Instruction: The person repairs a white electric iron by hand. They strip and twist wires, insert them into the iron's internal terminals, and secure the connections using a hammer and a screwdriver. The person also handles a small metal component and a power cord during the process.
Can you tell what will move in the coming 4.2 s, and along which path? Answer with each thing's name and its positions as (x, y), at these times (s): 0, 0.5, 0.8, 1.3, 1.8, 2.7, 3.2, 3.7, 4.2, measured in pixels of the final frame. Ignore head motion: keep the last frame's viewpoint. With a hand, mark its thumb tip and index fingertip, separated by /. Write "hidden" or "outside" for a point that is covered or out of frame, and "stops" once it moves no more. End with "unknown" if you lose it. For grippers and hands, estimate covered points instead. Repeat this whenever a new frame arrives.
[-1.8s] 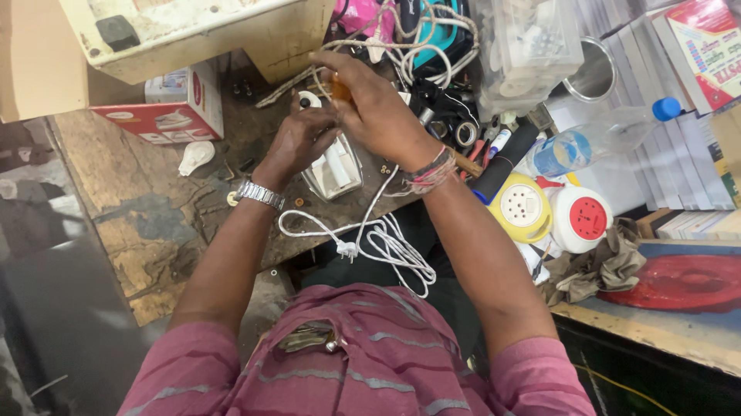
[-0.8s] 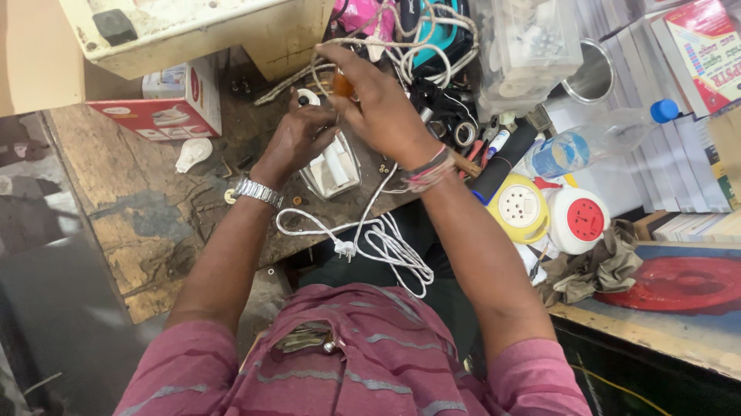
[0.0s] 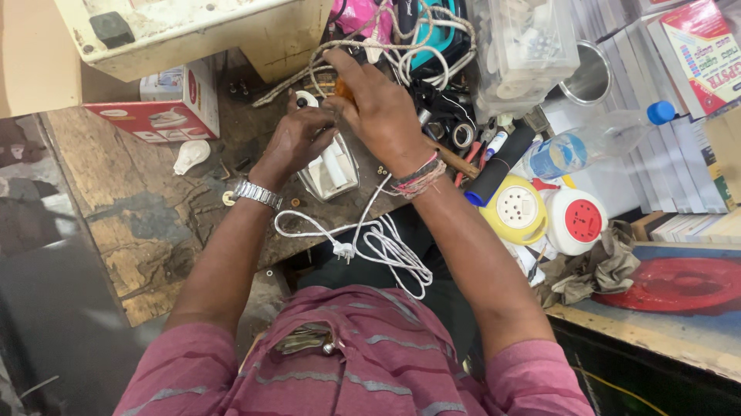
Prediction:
orange-handled screwdriver: (343, 91) (339, 88) (341, 89) (344, 90) (342, 89) (317, 83) (308, 105) (318, 107) (306, 102)
left hand: (333, 136)/(332, 126) (331, 134)/(333, 123) (332, 135)/(332, 125) (333, 135)/(334, 125) (333, 134)/(333, 126) (312, 130)/(311, 116) (310, 143)/(309, 132) (320, 139)/(318, 126) (315, 126)/(316, 118)
right hand: (335, 103)/(331, 51) (329, 101)/(328, 45) (334, 101)/(318, 42) (339, 99)/(325, 64) (339, 99)/(323, 63) (316, 95)/(301, 35) (307, 116)/(280, 70) (310, 116)/(299, 69) (301, 117)/(284, 69)

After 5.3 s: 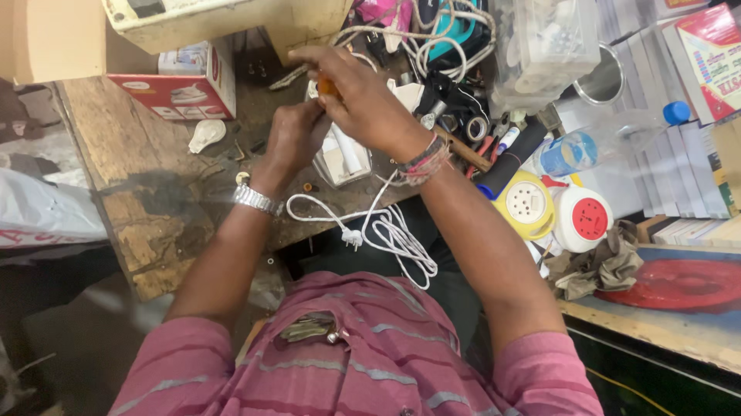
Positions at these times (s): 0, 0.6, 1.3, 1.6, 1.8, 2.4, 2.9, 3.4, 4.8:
left hand: (332, 115)/(331, 111) (331, 119)/(326, 110) (329, 122)/(326, 112) (330, 122)/(327, 111) (329, 124)/(327, 115) (331, 120)/(328, 112) (332, 122)/(328, 112) (328, 123)/(325, 116) (321, 138)/(321, 128)
right hand: (316, 104)/(295, 53) (316, 108)/(292, 59) (312, 104)/(300, 59) (316, 104)/(300, 56) (318, 110)/(300, 62) (320, 107)/(295, 66) (316, 103)/(307, 58) (321, 108)/(299, 63) (332, 101)/(307, 62)

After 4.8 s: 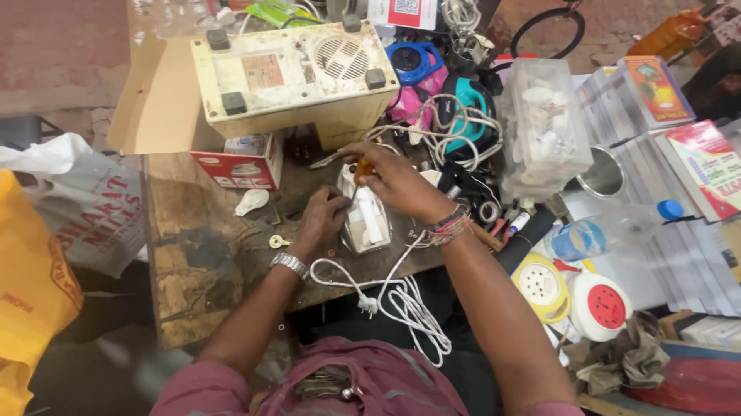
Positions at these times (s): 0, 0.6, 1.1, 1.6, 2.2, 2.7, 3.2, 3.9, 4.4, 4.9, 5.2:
orange-handled screwdriver: (362, 174) (359, 176) (362, 177) (363, 173) (353, 176) (353, 175) (356, 173) (365, 175) (369, 165) (391, 151) (397, 152)
left hand: (347, 211)/(348, 202) (349, 213)/(349, 205) (357, 225)/(350, 205) (357, 225)/(347, 205) (353, 229)/(345, 205) (352, 229)/(344, 205) (352, 231)/(344, 207) (355, 232)/(346, 208) (362, 225)/(351, 203) (354, 204)/(346, 176) (383, 191)/(381, 183)
right hand: (362, 180)/(344, 149) (357, 181)/(346, 152) (363, 183)/(350, 158) (357, 181)/(346, 150) (350, 183)/(328, 158) (356, 177)/(332, 155) (360, 180)/(335, 149) (366, 184)/(366, 149) (367, 168)/(364, 136) (382, 156)/(401, 115) (390, 161)/(394, 120)

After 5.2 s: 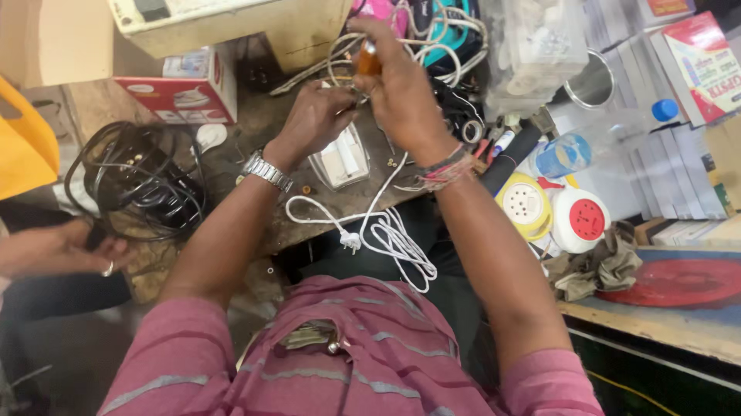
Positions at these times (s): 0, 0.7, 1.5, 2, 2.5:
orange-handled screwdriver: (367, 65) (364, 79) (364, 88) (369, 83) (373, 83)
left hand: (356, 117)/(354, 109) (346, 125)/(344, 121) (351, 128)/(350, 119) (353, 129)/(353, 111) (355, 133)/(353, 105)
right hand: (361, 77)/(360, 22) (352, 89)/(362, 37) (350, 92)/(355, 52) (360, 93)/(363, 48) (358, 93)/(359, 51)

